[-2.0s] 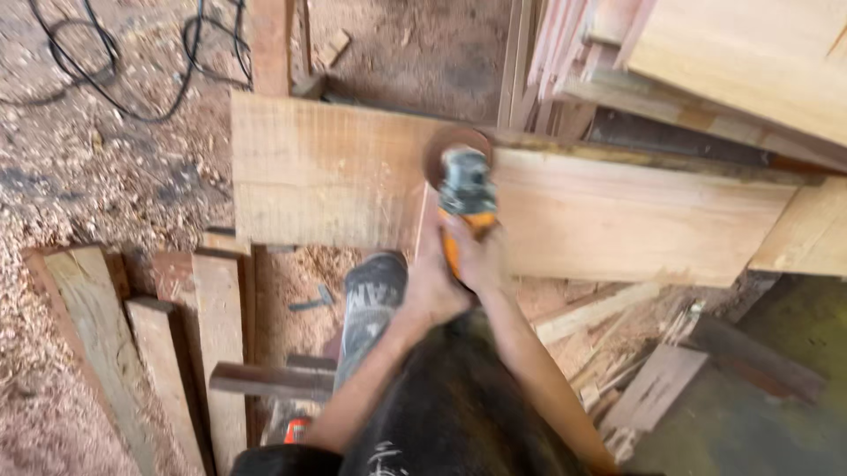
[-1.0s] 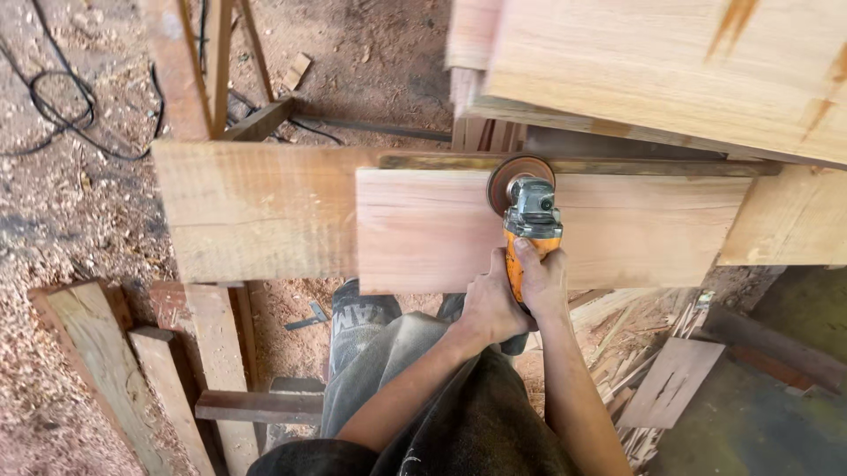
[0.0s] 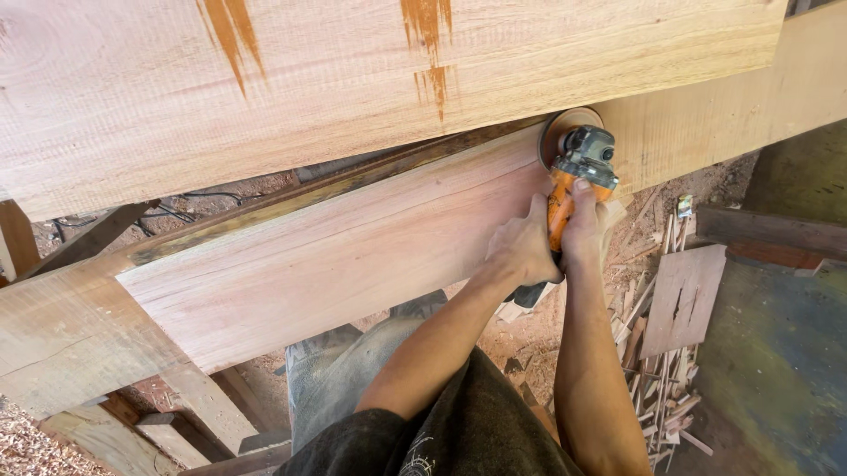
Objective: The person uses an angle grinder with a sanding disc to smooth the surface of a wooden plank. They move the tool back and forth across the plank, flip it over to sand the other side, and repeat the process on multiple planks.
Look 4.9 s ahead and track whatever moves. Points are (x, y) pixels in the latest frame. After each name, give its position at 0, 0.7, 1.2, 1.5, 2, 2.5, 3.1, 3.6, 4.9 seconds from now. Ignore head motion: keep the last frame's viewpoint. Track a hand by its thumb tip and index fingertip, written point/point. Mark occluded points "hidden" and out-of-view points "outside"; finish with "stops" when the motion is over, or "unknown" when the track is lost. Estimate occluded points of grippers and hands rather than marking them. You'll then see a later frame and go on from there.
orange angle grinder with sanding disc: (582, 175) (359, 246) (189, 295) (304, 263) (497, 205) (566, 194) (306, 290) (241, 312) (573, 209)
left hand: (560, 274)/(538, 209) (392, 331)/(346, 279) (259, 350)/(204, 315) (355, 330)/(311, 292) (513, 299)/(473, 242) (546, 291)/(524, 220) (342, 372)/(304, 318) (298, 384)/(256, 338) (554, 308)/(531, 234)
right hand: (586, 172)/(564, 182) (344, 264)/(358, 251) (171, 323)/(197, 295) (282, 285)/(300, 265) (483, 212)/(485, 218) (569, 189)/(558, 198) (279, 309)/(298, 292) (214, 338)/(246, 315) (574, 206)/(566, 197)

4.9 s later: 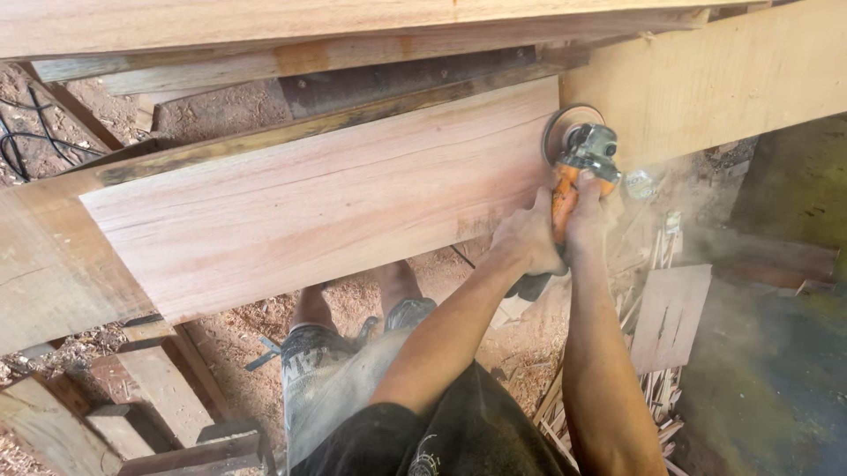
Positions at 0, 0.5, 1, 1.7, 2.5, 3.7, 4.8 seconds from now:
orange angle grinder with sanding disc: (584, 169) (424, 195) (219, 241) (464, 200) (448, 206) (423, 239) (456, 227)
left hand: (561, 272)/(538, 198) (454, 291)/(410, 233) (295, 312)/(241, 273) (492, 291)/(449, 234) (458, 304)/(423, 233) (452, 326)/(414, 267) (459, 319)/(426, 245)
right hand: (587, 162)/(576, 159) (406, 204)/(415, 200) (188, 267)/(222, 252) (449, 209)/(458, 207) (434, 203)/(450, 200) (401, 249)/(415, 240) (438, 226)/(442, 222)

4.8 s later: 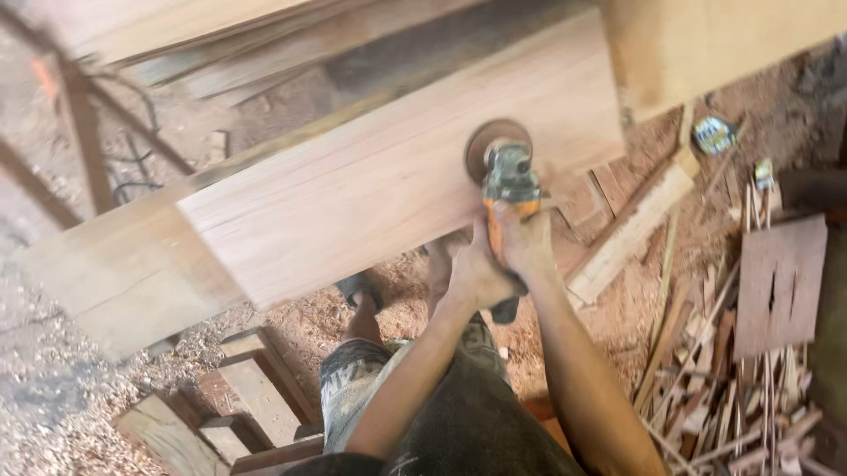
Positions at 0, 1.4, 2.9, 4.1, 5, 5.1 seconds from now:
orange angle grinder with sanding disc: (511, 192) (552, 207) (557, 211) (459, 253) (439, 266) (414, 276)
left hand: (528, 286)/(483, 218) (567, 301)/(523, 234) (557, 303)/(538, 225) (520, 319)/(512, 285) (459, 346)/(415, 275) (437, 356)/(387, 284)
right hand: (492, 190)/(496, 190) (537, 211)/(536, 208) (545, 218)/(542, 227) (455, 281)/(485, 247) (415, 277)/(424, 265) (389, 287)/(400, 276)

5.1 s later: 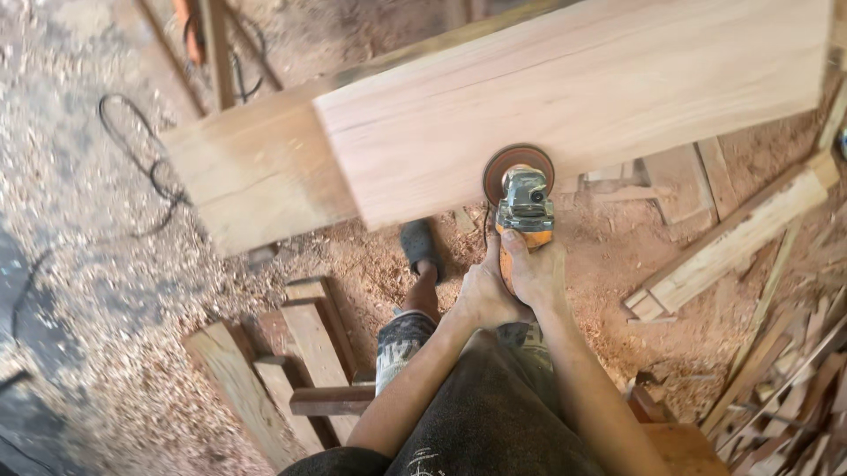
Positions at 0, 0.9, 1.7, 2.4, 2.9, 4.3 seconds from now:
orange angle grinder with sanding disc: (524, 221) (489, 246) (485, 216) (598, 205) (815, 167) (696, 311)
pale pinkish wooden plank: (569, 99) (569, 99) (569, 99) (569, 99) (569, 99) (368, 162)
left hand: (535, 312)/(487, 230) (526, 331)/(488, 267) (512, 310)/(461, 233) (629, 297)/(584, 230) (781, 272)/(747, 183) (320, 184)/(297, 171)
right hand: (502, 223)/(507, 219) (466, 262)/(492, 242) (451, 225)/(467, 220) (579, 210)/(587, 213) (825, 151)/(780, 170) (696, 309)/(683, 293)

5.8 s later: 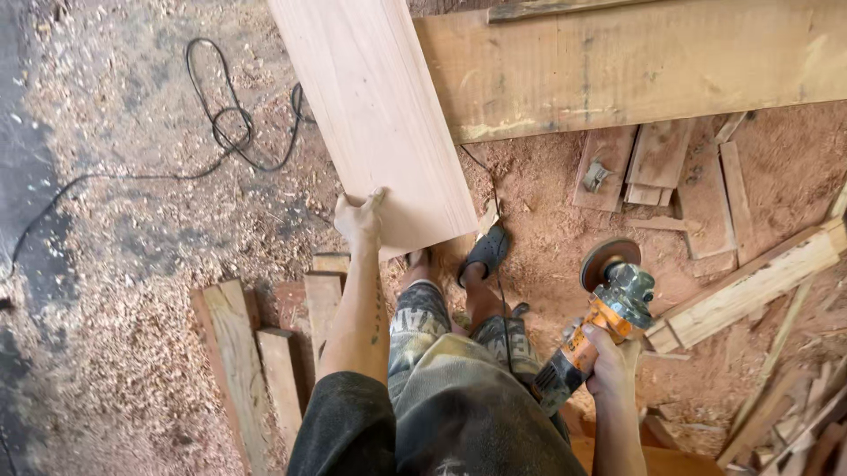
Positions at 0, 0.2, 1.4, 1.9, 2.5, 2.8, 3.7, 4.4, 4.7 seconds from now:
orange angle grinder with sanding disc: (609, 315) (575, 324) (499, 315) (442, 275) (496, 252) (534, 233) (480, 252) (523, 212) (442, 250)
pale pinkish wooden plank: (364, 86) (364, 76) (373, 67) (393, 86) stops
left hand: (388, 181)/(362, 186) (371, 172)/(328, 154) (422, 101)/(381, 53) (421, 105)/(404, 67) (421, 107)/(404, 67) (423, 104)/(407, 62) (421, 109)/(404, 69) (426, 103)/(415, 58) (426, 103)/(412, 58)
right hand: (587, 327)/(596, 306) (547, 334)/(557, 322) (469, 330)/(479, 329) (424, 294)/(453, 268) (472, 272)/(498, 255) (504, 255)/(526, 240) (457, 272)/(492, 252) (492, 237)/(506, 221) (427, 271)/(460, 248)

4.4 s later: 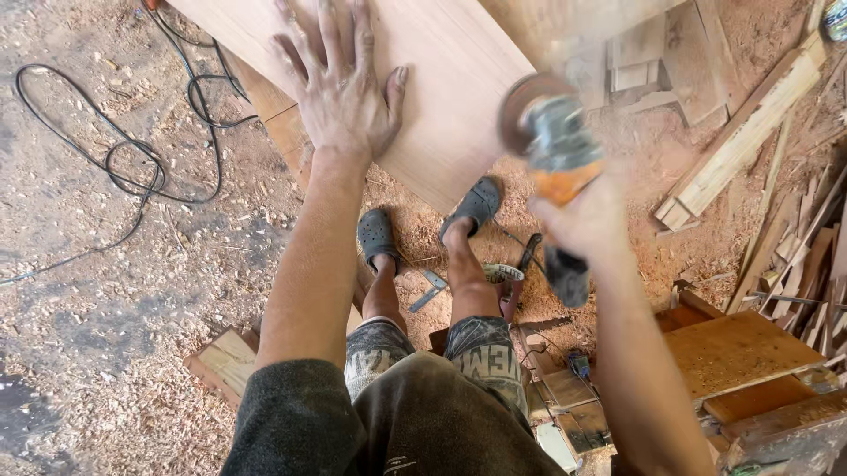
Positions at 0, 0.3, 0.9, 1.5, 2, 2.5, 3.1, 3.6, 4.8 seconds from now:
orange angle grinder with sanding disc: (562, 159) (481, 239) (589, 139) (523, 206) (658, 192) (645, 277) (689, 261) (701, 234) (703, 211)
pale pinkish wooden plank: (384, 46) (384, 46) (384, 46) (384, 46) (388, 41) outside (449, 12) (235, 176) (290, 139)
left hand: (400, 61)/outside (399, 61)/(353, 0) (398, 64)/(354, 4) (396, 62)/(352, 5) (430, 73)/outside (474, 146)/(453, 62) (562, 156)/(523, 139) (519, 203)/(505, 198) (285, 243)/(255, 257)
right hand: (535, 203)/(541, 176) (476, 273)/(499, 228) (555, 180)/(568, 156) (513, 244)/(544, 202) (620, 225)/(643, 197) (615, 290)/(624, 279) (664, 273)/(671, 263) (678, 251)/(681, 234) (675, 233)/(685, 193)

